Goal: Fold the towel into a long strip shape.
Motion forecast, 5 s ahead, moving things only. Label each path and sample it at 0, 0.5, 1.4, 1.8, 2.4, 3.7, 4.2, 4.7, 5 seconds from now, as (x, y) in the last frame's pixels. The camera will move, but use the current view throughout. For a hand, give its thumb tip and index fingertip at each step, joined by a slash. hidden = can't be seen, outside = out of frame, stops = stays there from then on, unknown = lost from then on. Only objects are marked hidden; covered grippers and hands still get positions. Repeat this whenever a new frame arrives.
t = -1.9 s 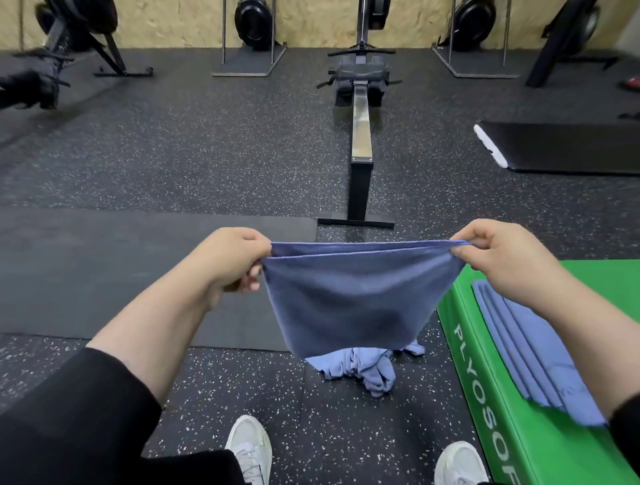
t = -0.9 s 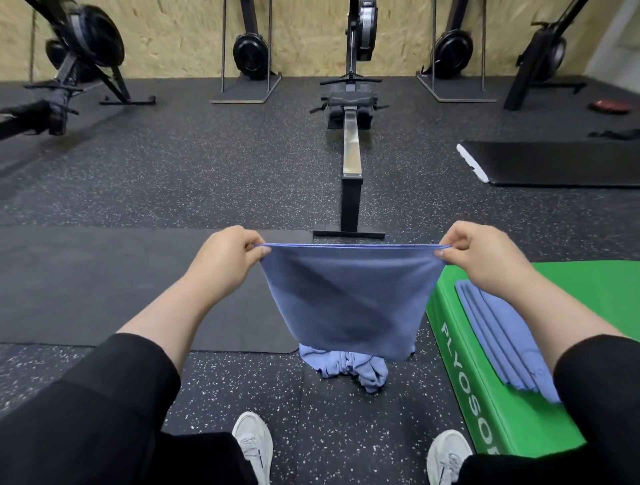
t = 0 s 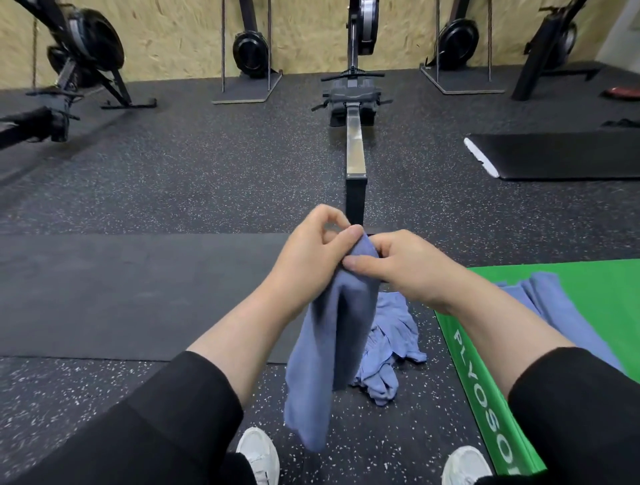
blue towel with printed logo: (332, 335) (372, 298) (353, 302) (350, 307) (353, 298) (376, 278) (372, 279) (364, 266) (361, 264)
left hand: (359, 229)/(350, 231) (301, 300)/(283, 309) (264, 253)/(263, 275) (299, 250)/(296, 265) (352, 256)/(351, 262) (357, 277)/(356, 263) (345, 266)/(327, 273) (337, 248)/(322, 243) (335, 233)/(338, 235)
right hand: (344, 263)/(353, 274) (428, 219)/(424, 231) (444, 248)/(446, 261) (407, 252)/(403, 267) (360, 255)/(346, 270) (387, 249)/(395, 246) (395, 246)/(406, 245) (404, 237)/(409, 232) (400, 229)/(399, 221)

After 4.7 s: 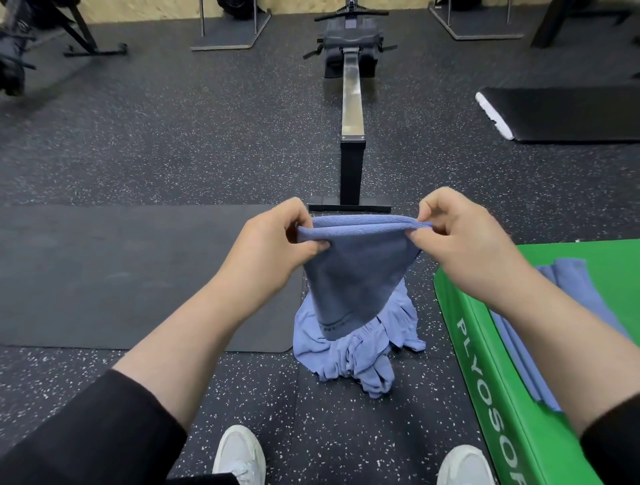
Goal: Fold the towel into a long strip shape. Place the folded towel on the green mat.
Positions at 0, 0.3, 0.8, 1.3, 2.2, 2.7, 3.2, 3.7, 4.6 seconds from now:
blue towel with printed logo: (358, 270) (355, 269) (360, 286) (349, 298) (355, 273) (337, 250) (372, 238) (595, 277) (571, 348)
left hand: (323, 245)/(301, 240) (320, 225)/(323, 228) (352, 245)/(341, 247) (339, 248)/(331, 259) (352, 229)/(346, 236) (312, 188)/(321, 193) (337, 150)/(345, 150) (577, 168)/(579, 173) (573, 314)/(561, 295)
right hand: (414, 230)/(422, 224) (409, 220)/(409, 210) (370, 238)/(378, 242) (357, 243)/(357, 246) (367, 225)/(363, 210) (338, 278)/(340, 268) (397, 286)/(405, 288) outside (612, 421)/(616, 405)

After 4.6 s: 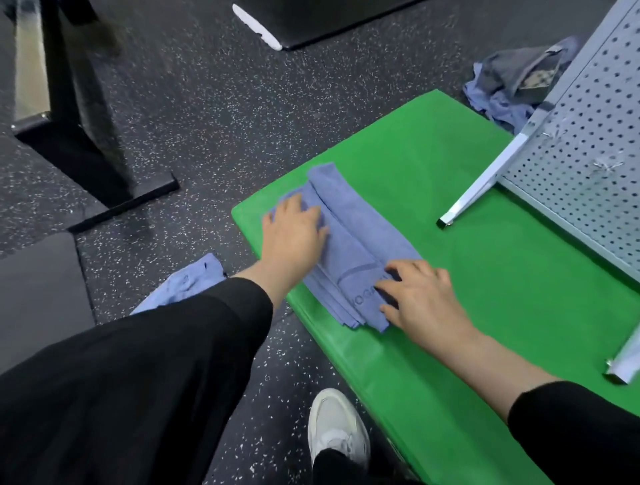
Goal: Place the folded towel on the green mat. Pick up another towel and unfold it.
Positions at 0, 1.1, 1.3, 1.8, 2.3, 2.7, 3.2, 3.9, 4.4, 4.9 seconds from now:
blue towel with printed logo: (345, 260) (295, 231) stops
blue towel: (165, 395) (165, 395) (165, 395) (160, 367) (68, 384) outside outside outside outside hidden
left hand: (326, 229)/(314, 214) (70, 389)/(72, 385) (88, 385)/(93, 378) (121, 358)/(124, 358) (35, 342)/(39, 314) outside outside outside outside outside
right hand: (383, 317)/(384, 297) (120, 334)/(133, 322) (162, 341)/(168, 330) (191, 334)/(202, 329) (79, 282)/(59, 290) outside outside outside outside outside

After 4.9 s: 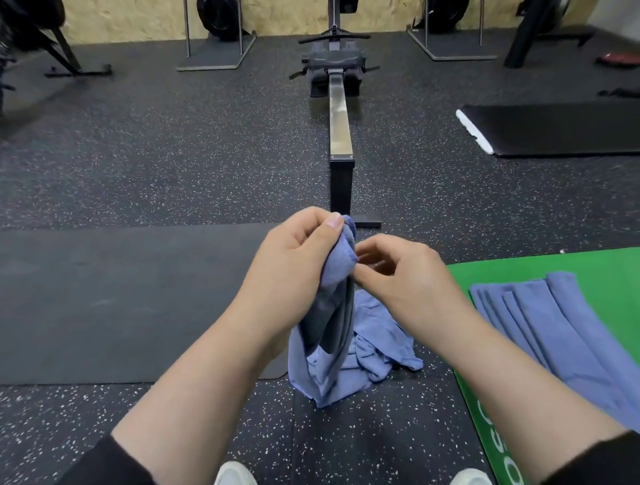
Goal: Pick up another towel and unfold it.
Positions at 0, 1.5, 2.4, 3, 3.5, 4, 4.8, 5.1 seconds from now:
blue towel: (330, 310) (337, 295) (335, 302) (358, 339) (334, 290) (359, 344) (351, 322) (341, 333)
left hand: (337, 218)/(346, 247) (253, 194)/(263, 223) (295, 210)/(295, 239) (357, 254)/(347, 264) (300, 223)/(299, 236) (344, 251)/(340, 266) (359, 262)/(360, 256) (308, 235)/(310, 253)
right hand: (348, 268)/(349, 264) (357, 258)/(366, 270) (376, 262)/(370, 262) (359, 256)/(358, 252) (390, 244)/(380, 245) (363, 257)/(360, 261) (360, 254)/(353, 263) (361, 262)/(369, 272)

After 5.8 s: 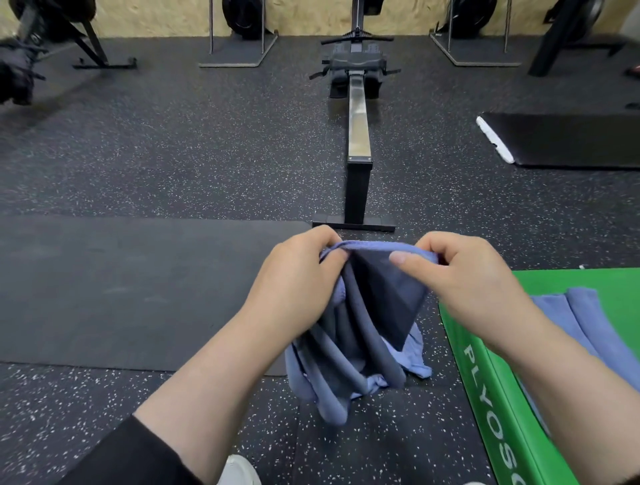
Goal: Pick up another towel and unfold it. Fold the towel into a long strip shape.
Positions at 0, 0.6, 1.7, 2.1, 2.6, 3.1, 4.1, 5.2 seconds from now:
blue towel: (355, 320) (347, 330) (371, 320) (389, 369) (404, 349) (372, 370) (383, 312) (365, 403)
left hand: (342, 245)/(341, 259) (315, 262)/(328, 262) (342, 273)/(359, 245) (366, 313)/(371, 320) (266, 325)/(275, 328) (226, 319)/(247, 320) (255, 254)/(253, 271) (395, 280)/(383, 263)
right hand: (394, 255)/(420, 278) (387, 265)/(391, 296) (394, 273)/(375, 281) (440, 270)/(415, 280) (515, 277)/(481, 285) (533, 313)/(518, 321) (534, 268)/(518, 269) (384, 271)/(392, 290)

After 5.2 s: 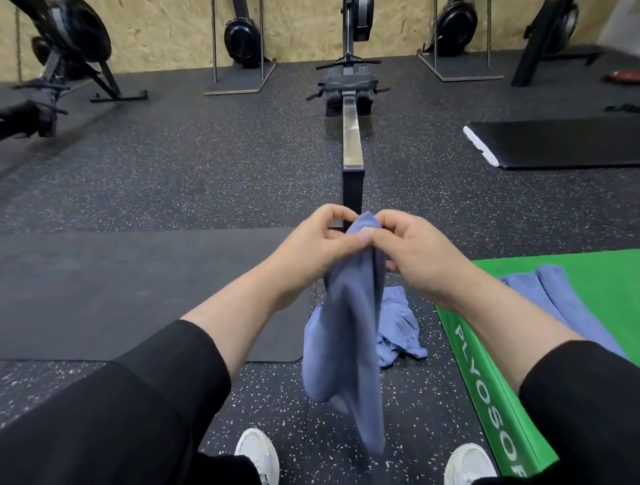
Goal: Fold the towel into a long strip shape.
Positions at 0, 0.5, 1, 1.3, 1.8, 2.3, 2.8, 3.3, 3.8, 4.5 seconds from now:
blue towel: (352, 325) (354, 285) (351, 273) (351, 272) (353, 267) (355, 302) (357, 293) (365, 292) (377, 301) (354, 278)
left hand: (368, 236)/(361, 227) (291, 278)/(284, 280) (262, 228)/(260, 239) (262, 223)/(253, 232) (261, 215)/(262, 226) (338, 228)/(336, 242) (360, 232)/(362, 240) (333, 239)/(342, 230) (342, 284)/(333, 275) (328, 252)/(303, 248)
right hand: (361, 231)/(367, 245) (414, 224)/(402, 228) (451, 221)/(440, 227) (455, 222)/(443, 227) (454, 227)/(440, 232) (395, 247)/(385, 244) (369, 238)/(355, 245) (387, 248)/(376, 255) (396, 254)/(390, 259) (404, 246)/(408, 252)

